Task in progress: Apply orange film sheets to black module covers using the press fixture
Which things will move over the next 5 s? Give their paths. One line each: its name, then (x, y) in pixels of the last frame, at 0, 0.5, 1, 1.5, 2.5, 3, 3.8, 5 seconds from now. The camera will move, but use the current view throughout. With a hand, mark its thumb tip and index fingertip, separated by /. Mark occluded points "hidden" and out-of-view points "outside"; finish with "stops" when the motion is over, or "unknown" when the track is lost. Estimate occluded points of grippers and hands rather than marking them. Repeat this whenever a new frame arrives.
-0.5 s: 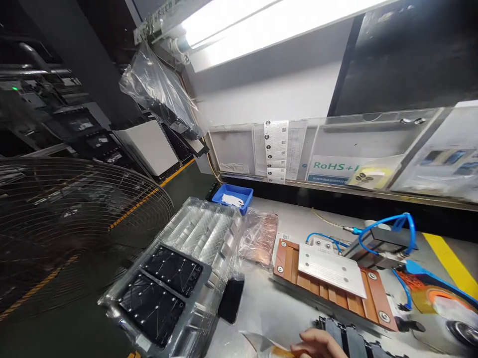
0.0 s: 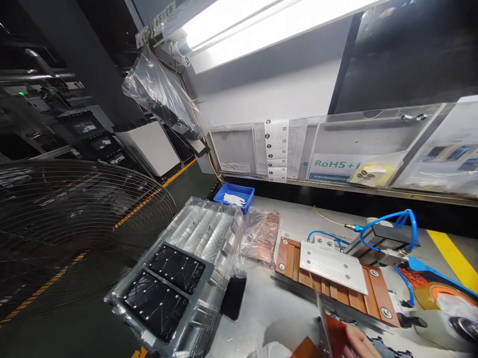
orange film sheet: hidden (459, 351) (346, 354) (351, 290) (336, 256) (336, 258) (339, 261) (339, 261)
stack of orange film sheets: hidden outside (268, 332) stops

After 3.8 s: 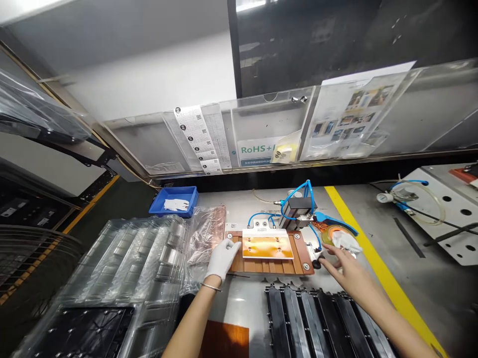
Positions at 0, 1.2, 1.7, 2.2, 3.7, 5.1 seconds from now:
black module cover: hidden (265, 282) (269, 258) (266, 246) (275, 301) (270, 328)
left hand: (238, 241)/(233, 251) (267, 301)/(262, 301) (272, 279)/(267, 274) (265, 264)/(267, 259) (231, 290)/(233, 285) (234, 328)/(246, 322)

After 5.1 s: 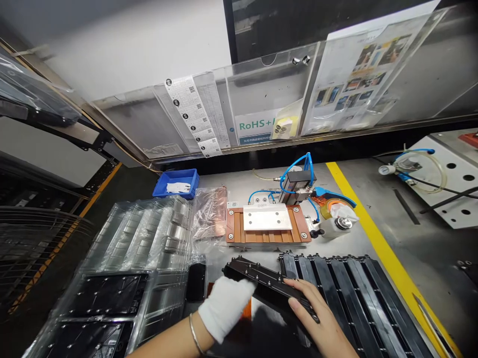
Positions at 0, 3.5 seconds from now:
black module cover: (269, 286) (110, 238)
left hand: (237, 286)/(247, 282) (199, 357)/outside
right hand: (291, 298)/(283, 282) (242, 332)/(226, 326)

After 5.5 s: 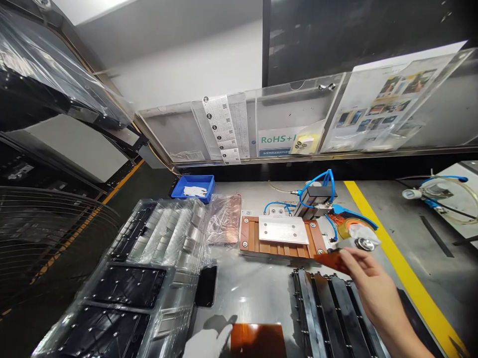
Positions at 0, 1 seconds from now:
orange film sheet: (333, 262) (289, 262)
left hand: (234, 322)/(226, 348) (259, 250)/(257, 260)
right hand: (341, 254)/(340, 253) (318, 256)/(322, 271)

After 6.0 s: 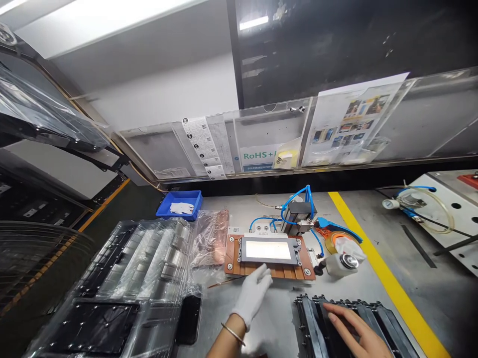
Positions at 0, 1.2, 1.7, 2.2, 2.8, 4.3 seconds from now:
black module cover: (269, 250) (269, 282) (268, 318) (268, 319) (276, 310) (281, 319)
left hand: (269, 272)/(272, 264) (248, 281)/(243, 277) (226, 292)/(228, 289) (201, 291)/(224, 272) (282, 351)/(283, 347) (233, 309)/(242, 313)
right hand: (330, 311)/(321, 303) (303, 288)/(300, 284) (310, 332)/(295, 314) (305, 356)/(296, 318) (304, 326)/(295, 307) (312, 335)/(303, 317)

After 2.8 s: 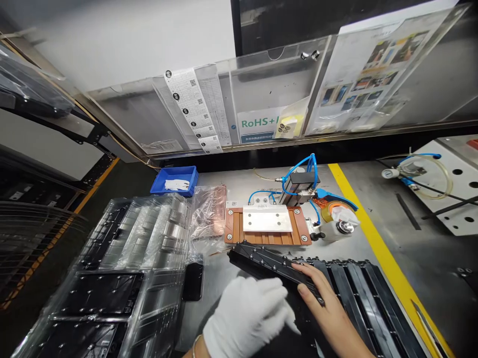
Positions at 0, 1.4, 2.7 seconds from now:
black module cover: (274, 272) (279, 280) (263, 282)
left hand: (281, 306)/(282, 302) (234, 273)/(242, 276) (263, 293)/(268, 283)
right hand: (301, 284)/(292, 268) (309, 291)/(300, 276) (290, 291)/(283, 279)

